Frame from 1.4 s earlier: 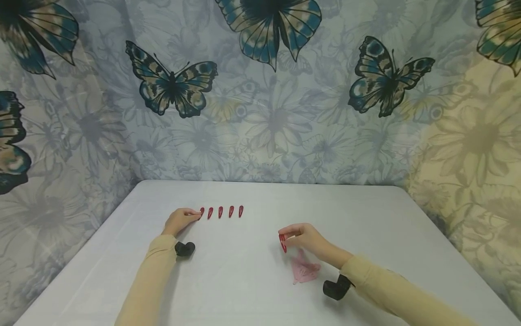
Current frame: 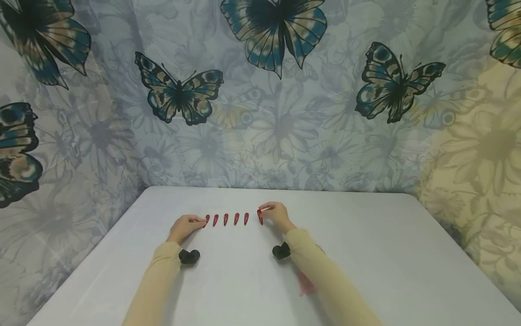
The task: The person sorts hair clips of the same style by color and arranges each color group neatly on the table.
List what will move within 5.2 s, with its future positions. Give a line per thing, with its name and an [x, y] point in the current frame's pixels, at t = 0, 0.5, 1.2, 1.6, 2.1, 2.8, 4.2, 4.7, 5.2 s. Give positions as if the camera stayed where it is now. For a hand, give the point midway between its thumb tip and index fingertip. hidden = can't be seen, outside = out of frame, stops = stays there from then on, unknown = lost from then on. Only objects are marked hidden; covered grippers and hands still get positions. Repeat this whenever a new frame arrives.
left hand: [211, 224] [211, 223] [212, 222] [210, 219] [228, 193] [252, 199] [306, 267] stops
right hand: [267, 213] [265, 213] [265, 217] [267, 215] [315, 188] [317, 192] [318, 240] [313, 260] [314, 261]

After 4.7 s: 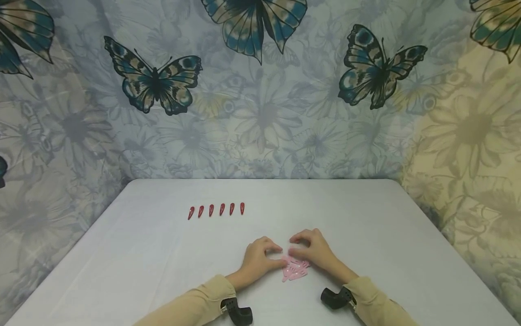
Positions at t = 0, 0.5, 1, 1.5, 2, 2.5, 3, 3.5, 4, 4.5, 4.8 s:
pink hair clip: [285, 262] [282, 259] [280, 259] [257, 249] [205, 231] [186, 231] stops
pink hair clip: [291, 254] [291, 252] [292, 253] [292, 252] [292, 253] [293, 253] [293, 254] [293, 252] [292, 252] [278, 238] [255, 229]
left hand: [293, 259] [291, 257] [289, 257] [265, 246] [212, 228] [192, 228] [191, 230] stops
right hand: [297, 248] [297, 249] [300, 250] [300, 250] [298, 249] [299, 251] [299, 251] [300, 251] [299, 250] [282, 236] [260, 227]

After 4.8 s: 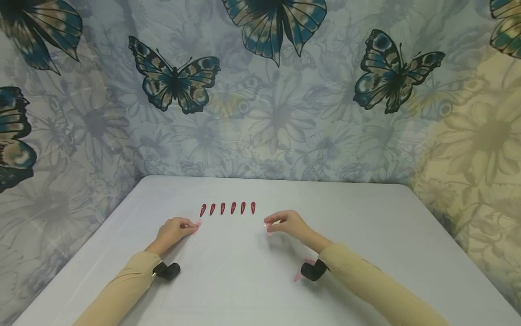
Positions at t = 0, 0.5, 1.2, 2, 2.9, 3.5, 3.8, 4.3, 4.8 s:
pink hair clip: [268, 228] [242, 223] [213, 226] [207, 227] stops
right hand: [273, 226] [245, 221] [219, 224] [214, 226] [212, 226] [216, 221] [220, 218] [258, 217] [309, 242]

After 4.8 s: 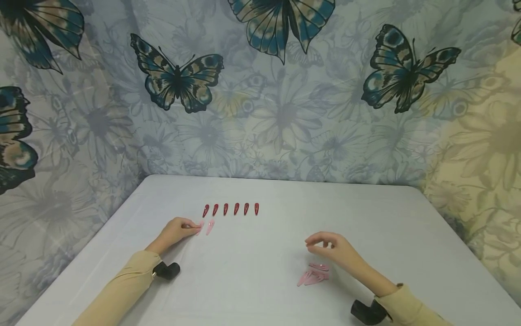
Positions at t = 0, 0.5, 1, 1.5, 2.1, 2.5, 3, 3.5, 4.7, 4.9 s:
pink hair clip: [318, 266] [318, 266] [319, 266] [321, 267] [324, 268] [327, 269] [331, 270] [312, 253] [246, 234] [238, 231]
right hand: [314, 246] [334, 261] [331, 268] [335, 267] [336, 259] [335, 262] [335, 260] [315, 247] [252, 230] [244, 227]

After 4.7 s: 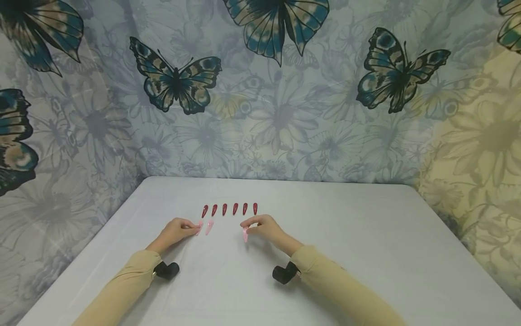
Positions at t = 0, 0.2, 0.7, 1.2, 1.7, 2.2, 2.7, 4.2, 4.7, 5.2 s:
pink hair clip: [245, 233] [237, 230] [224, 229] [223, 228] stops
right hand: [250, 229] [243, 226] [232, 225] [230, 223] [228, 223] [226, 223] [227, 222] [294, 229] [309, 264] [311, 269]

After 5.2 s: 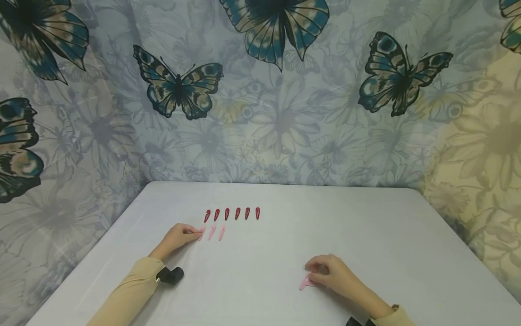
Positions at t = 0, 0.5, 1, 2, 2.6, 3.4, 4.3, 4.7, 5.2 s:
pink hair clip: [305, 282] [306, 282] [303, 273] [307, 274] [303, 260] [254, 240] [235, 233] stops
right hand: [314, 274] [315, 277] [315, 272] [313, 271] [308, 256] [260, 236] [240, 231] stops

